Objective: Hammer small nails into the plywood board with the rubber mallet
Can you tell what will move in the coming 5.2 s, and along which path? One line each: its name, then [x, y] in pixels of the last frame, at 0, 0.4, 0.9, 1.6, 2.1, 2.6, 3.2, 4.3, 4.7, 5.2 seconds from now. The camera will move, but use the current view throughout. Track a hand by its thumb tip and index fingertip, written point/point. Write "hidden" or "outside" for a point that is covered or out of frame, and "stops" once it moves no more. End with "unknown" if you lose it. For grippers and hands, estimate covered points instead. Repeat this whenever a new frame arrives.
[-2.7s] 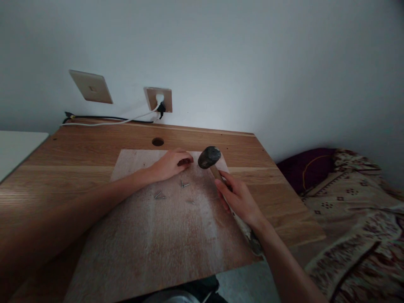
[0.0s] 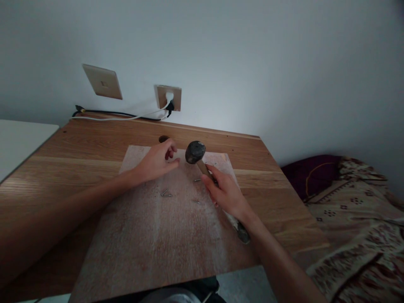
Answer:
black rubber mallet with worn white handle: [209, 177] [218, 176] [223, 178] [212, 179] [204, 173] [200, 176] [200, 177] [202, 176] [192, 172] [188, 177]
left hand: [178, 162]/[178, 156] [198, 182]/[197, 183] [171, 162]/[173, 165] [177, 162]/[179, 163] [175, 163]/[179, 156] [177, 163]/[181, 153] [194, 199]/[195, 202] [168, 162]/[170, 163] [168, 163]/[173, 155] [168, 163]/[172, 152]
right hand: [201, 175]/[196, 173] [211, 175]/[206, 173] [217, 177]/[212, 174] [207, 179]/[201, 176] [196, 172]/[191, 169] [193, 175]/[188, 171] [193, 175]/[189, 177] [193, 175]/[192, 179] [184, 172]/[181, 170] [181, 177]/[177, 172]

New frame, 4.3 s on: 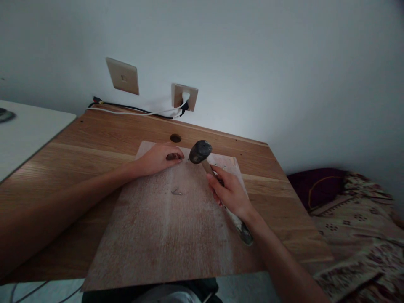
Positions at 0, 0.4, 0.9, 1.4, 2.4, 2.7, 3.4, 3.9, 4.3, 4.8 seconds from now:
black rubber mallet with worn white handle: [213, 177] [205, 172] [200, 176] [201, 178] [208, 177] [203, 177] [196, 174] [207, 175] [205, 174] [202, 175]
left hand: [180, 160]/[181, 161] [180, 161]/[184, 154] [179, 161]/[183, 150] [167, 190]/[170, 189] [172, 157]/[173, 157] [172, 160]/[173, 159] [164, 167]/[162, 160] [182, 202]/[185, 207] [156, 153]/[161, 154] [161, 158]/[164, 158]
right hand: [206, 175]/[203, 179] [198, 172]/[193, 169] [193, 176]/[188, 171] [191, 176]/[191, 181] [199, 176]/[200, 183] [194, 174]/[192, 178] [185, 173]/[182, 173] [196, 171]/[194, 173] [195, 172]/[192, 173] [191, 173]/[189, 175]

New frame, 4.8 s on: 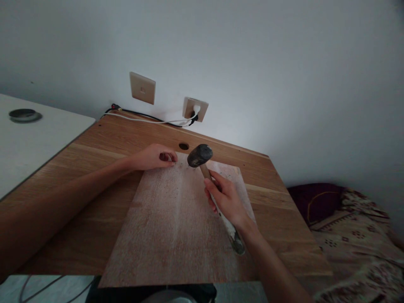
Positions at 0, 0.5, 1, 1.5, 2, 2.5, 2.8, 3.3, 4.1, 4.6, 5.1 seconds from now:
black rubber mallet with worn white handle: [211, 182] [209, 183] [199, 178] [197, 186] [219, 211] [238, 211] [289, 214] [222, 208] stops
plywood board: [189, 213] [189, 213] [189, 213] [189, 213] [189, 213] [207, 209] [265, 213] [198, 211] stops
left hand: [173, 164]/[174, 164] [170, 164]/[173, 165] [175, 165]/[180, 156] unknown
right hand: [202, 180]/[199, 181] [202, 181]/[196, 177] [191, 176]/[185, 175] [191, 182]/[188, 184] [228, 210]/[220, 210] [259, 246]/[256, 228] [315, 251]/[312, 236] [320, 251]/[315, 242] [228, 170]/[229, 171] [229, 159]/[231, 167] [236, 151]/[231, 160]

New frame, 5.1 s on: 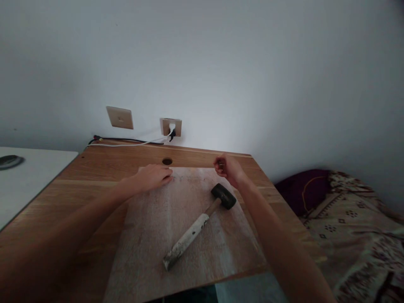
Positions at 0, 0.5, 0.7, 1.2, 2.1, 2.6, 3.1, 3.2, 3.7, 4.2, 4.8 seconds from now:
black rubber mallet with worn white handle: [207, 215] [207, 215] [207, 215] [207, 215] [207, 215] [207, 215] [207, 215] [207, 215] [207, 215] [192, 216] [102, 210]
plywood board: [185, 222] [185, 222] [185, 222] [185, 222] [185, 222] [185, 222] [185, 222] [185, 222] [185, 222] [170, 223] [89, 217]
bunch of small metal nails: hidden hidden hidden hidden [172, 179] [172, 176] [178, 185] [179, 188] [185, 199] [176, 201] [98, 196]
left hand: [172, 176]/[165, 180] [177, 179]/[172, 181] [176, 179]/[172, 182] [177, 176]/[172, 180] [171, 164]/[175, 167] [170, 162]/[173, 162] [200, 164]/[209, 164] [190, 160]/[200, 160] [134, 227]/[133, 218] [109, 231]/[111, 219] outside
right hand: [212, 159]/[210, 168] [210, 156]/[204, 165] [198, 166]/[201, 175] [198, 155]/[195, 166] [173, 161]/[176, 163] [184, 151]/[175, 149] [191, 161]/[183, 164] [188, 167]/[185, 170] [223, 188]/[215, 187] [231, 226]/[230, 208] [155, 230]/[156, 207]

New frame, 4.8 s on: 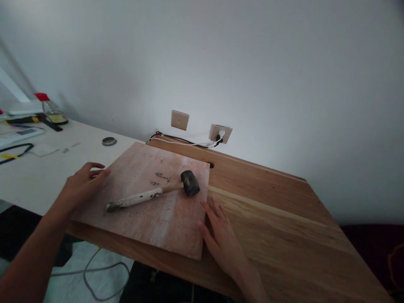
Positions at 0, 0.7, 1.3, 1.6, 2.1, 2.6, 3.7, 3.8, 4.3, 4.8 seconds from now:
black rubber mallet with worn white handle: [163, 190] [208, 211] [263, 242] [270, 245] [316, 260] [312, 262] [303, 240] [303, 240] [314, 248] [313, 264]
plywood board: [155, 192] [193, 212] [243, 235] stops
bunch of small metal nails: [160, 178] [195, 193] [254, 218] stops
left hand: [110, 167]/[106, 170] [151, 193]/[147, 189] [206, 203]/[210, 193] [235, 205]/[240, 206] [248, 200]/[251, 202] [271, 204]/[276, 206] [267, 204]/[276, 197] [267, 204]/[276, 197] [264, 226]/[264, 230] [261, 199]/[266, 201]
right hand: [200, 222]/[201, 202] [244, 236]/[241, 222] [284, 264]/[275, 242] [269, 242]/[258, 252] [303, 255]/[314, 236] [302, 256]/[303, 237] [294, 231]/[286, 225] [294, 232]/[286, 225] [303, 240]/[298, 243] [301, 250]/[292, 241]

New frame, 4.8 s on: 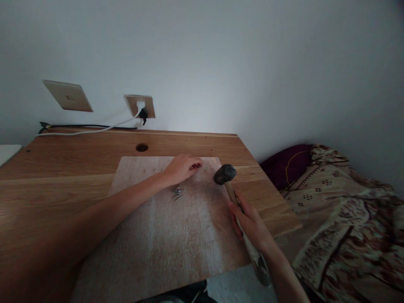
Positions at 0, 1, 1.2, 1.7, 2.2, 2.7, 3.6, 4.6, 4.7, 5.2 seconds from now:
black rubber mallet with worn white handle: [236, 205] [226, 199] [223, 198] [230, 212] [230, 213] [228, 211] [223, 207] [216, 203] [210, 196] [198, 187]
left hand: [196, 169]/[200, 169] [182, 179]/[186, 176] [175, 190]/[178, 193] [187, 170]/[192, 171] [184, 169]/[190, 169] [184, 170]/[191, 161] [190, 180]/[194, 182] [178, 170]/[180, 170] [177, 170]/[180, 169] [168, 179]/[171, 176]

